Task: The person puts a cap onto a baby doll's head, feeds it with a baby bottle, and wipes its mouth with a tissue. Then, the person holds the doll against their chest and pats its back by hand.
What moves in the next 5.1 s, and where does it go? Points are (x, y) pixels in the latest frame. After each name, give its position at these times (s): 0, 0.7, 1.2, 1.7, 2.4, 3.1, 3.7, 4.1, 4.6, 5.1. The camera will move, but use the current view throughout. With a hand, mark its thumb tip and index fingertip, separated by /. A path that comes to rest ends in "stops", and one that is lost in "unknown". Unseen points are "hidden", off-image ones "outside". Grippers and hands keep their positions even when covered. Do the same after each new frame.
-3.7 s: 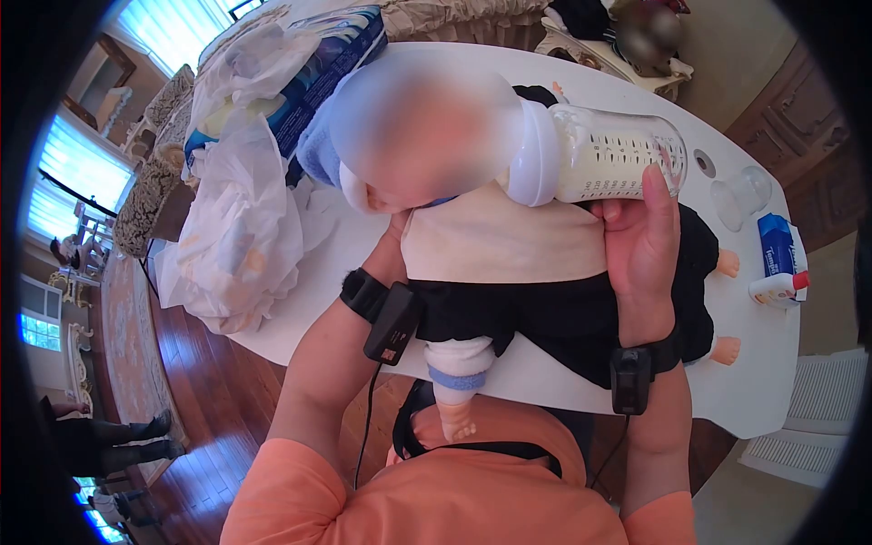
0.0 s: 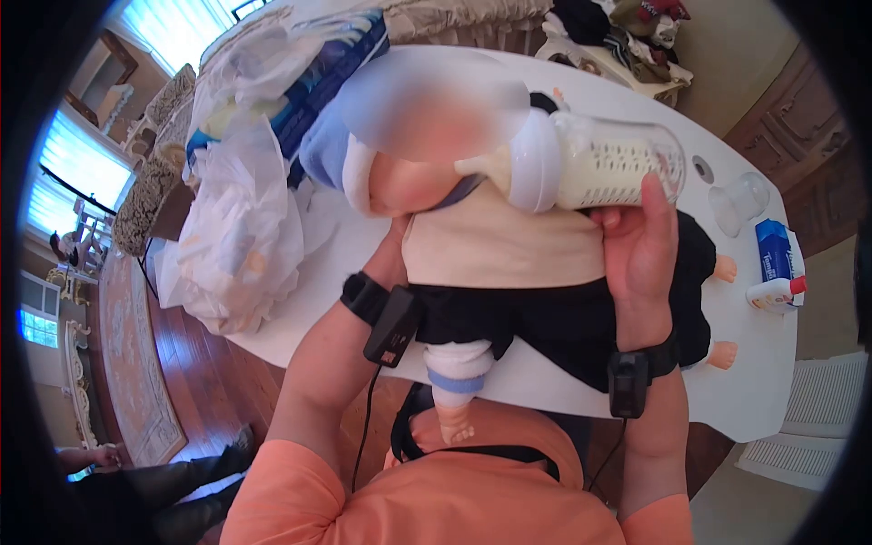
baby doll in black and cream outfit with blue cap: hidden hidden (544, 222) (586, 227) (594, 227) (602, 227) (581, 222) (568, 219) (555, 217) (558, 232)
baby bottle with milk: (586, 163) (651, 170) (738, 194) (740, 204) (763, 230) (785, 257) (736, 195) (729, 194) (721, 173) (728, 174)
right hand: (649, 175)/(634, 155) (706, 178)/(670, 157) (740, 210)/(703, 172) (756, 223)/(732, 190) (773, 232)/(760, 203) (790, 257)/(784, 230) (748, 198)/(711, 180) (731, 212)/(725, 189) (730, 173)/(715, 170) (707, 153)/(689, 192)

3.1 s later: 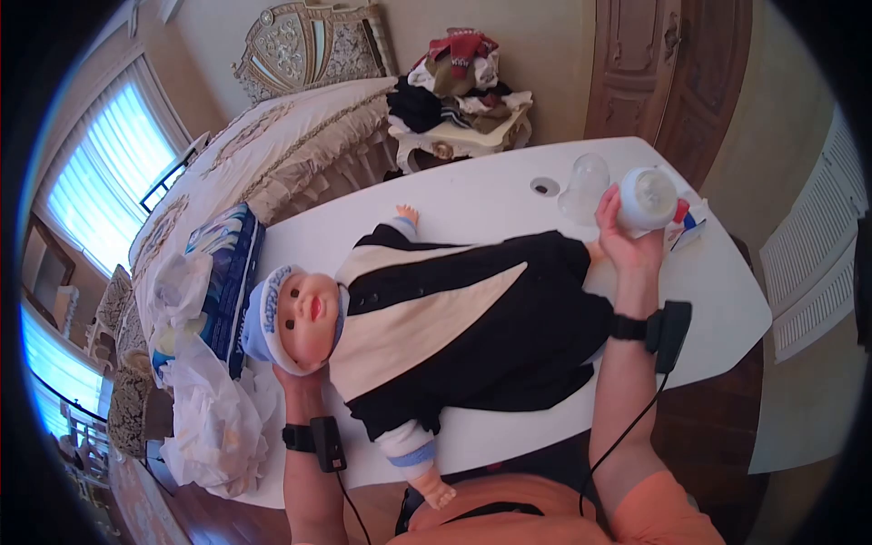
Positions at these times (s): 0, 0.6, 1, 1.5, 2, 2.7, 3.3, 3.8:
baby doll in black and cream outfit with blue cap: (433, 316) (422, 320) (420, 320) (418, 320) (416, 334) stops
baby bottle with milk: (644, 202) (575, 188) (572, 191) (556, 179) (561, 176) (538, 179) (544, 193) (544, 193)
right hand: (648, 198)/(626, 182) (583, 184)/(549, 193) (581, 205)/(565, 190) (561, 174)/(552, 180) (531, 174)/(538, 217) (539, 163)/(509, 165) (510, 226)/(507, 232) (473, 265)/(474, 260)

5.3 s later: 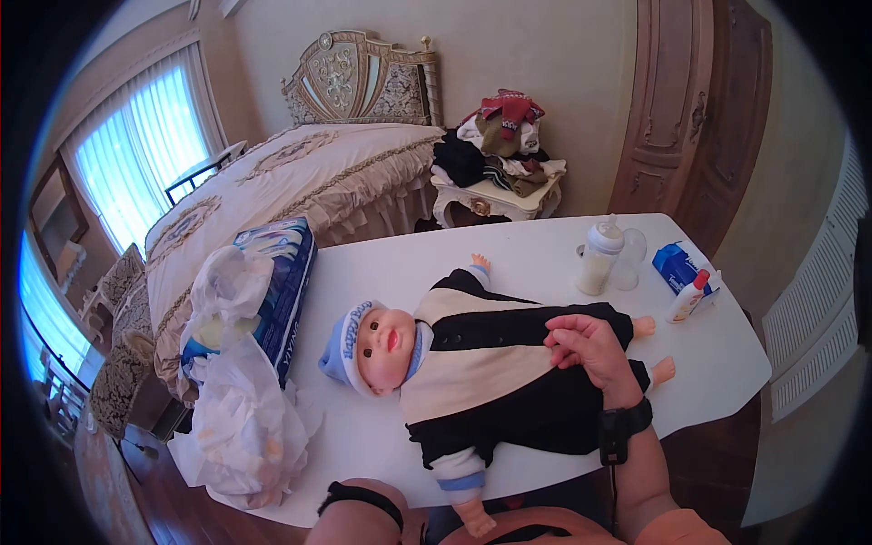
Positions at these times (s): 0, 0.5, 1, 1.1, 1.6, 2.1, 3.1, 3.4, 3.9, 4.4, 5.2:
baby doll in black and cream outfit with blue cap: (490, 365) (490, 365) (490, 365) (490, 365) (490, 365) (483, 376) (461, 412) (460, 413) (466, 416) (463, 413) (499, 422)

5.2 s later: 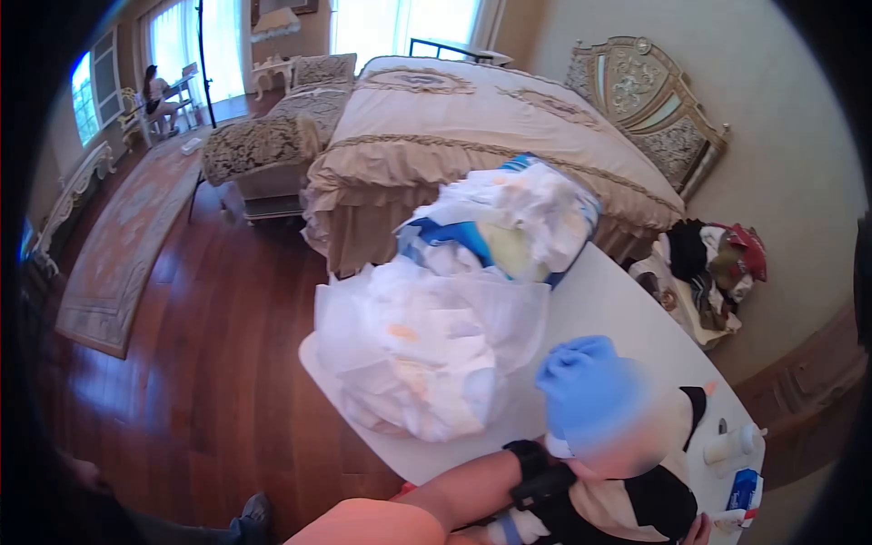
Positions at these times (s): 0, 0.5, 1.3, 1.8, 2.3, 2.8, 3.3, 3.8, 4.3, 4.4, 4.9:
baby doll in black and cream outfit with blue cap: (620, 504) (627, 493) (616, 497) (605, 479) (598, 473) (601, 466) (625, 480) (663, 484) (609, 477) (611, 476) (605, 473)
crumpled white tissue: hidden hidden hidden hidden hidden (745, 520) (745, 520) (736, 532) (740, 517) (739, 495) (655, 430)
left hand: (456, 341)/(467, 317) (498, 320)/(507, 295) (540, 386)/(548, 369) (558, 391)/(569, 379) (586, 420)/(595, 410) (709, 517)/(712, 519) (742, 517)/(741, 521) (807, 412)/(809, 413) (602, 408)/(610, 403) (595, 410)/(604, 404) (597, 390)/(609, 387)
right hand: (705, 502)/(708, 496) (675, 476)/(678, 472) (700, 511)/(708, 500) (689, 508)/(692, 492) (691, 505)/(694, 490) outside (731, 539)/(735, 536) (725, 538)/(723, 539) (741, 527)/(749, 517) (738, 510)/(751, 493) (647, 446)/(660, 430)

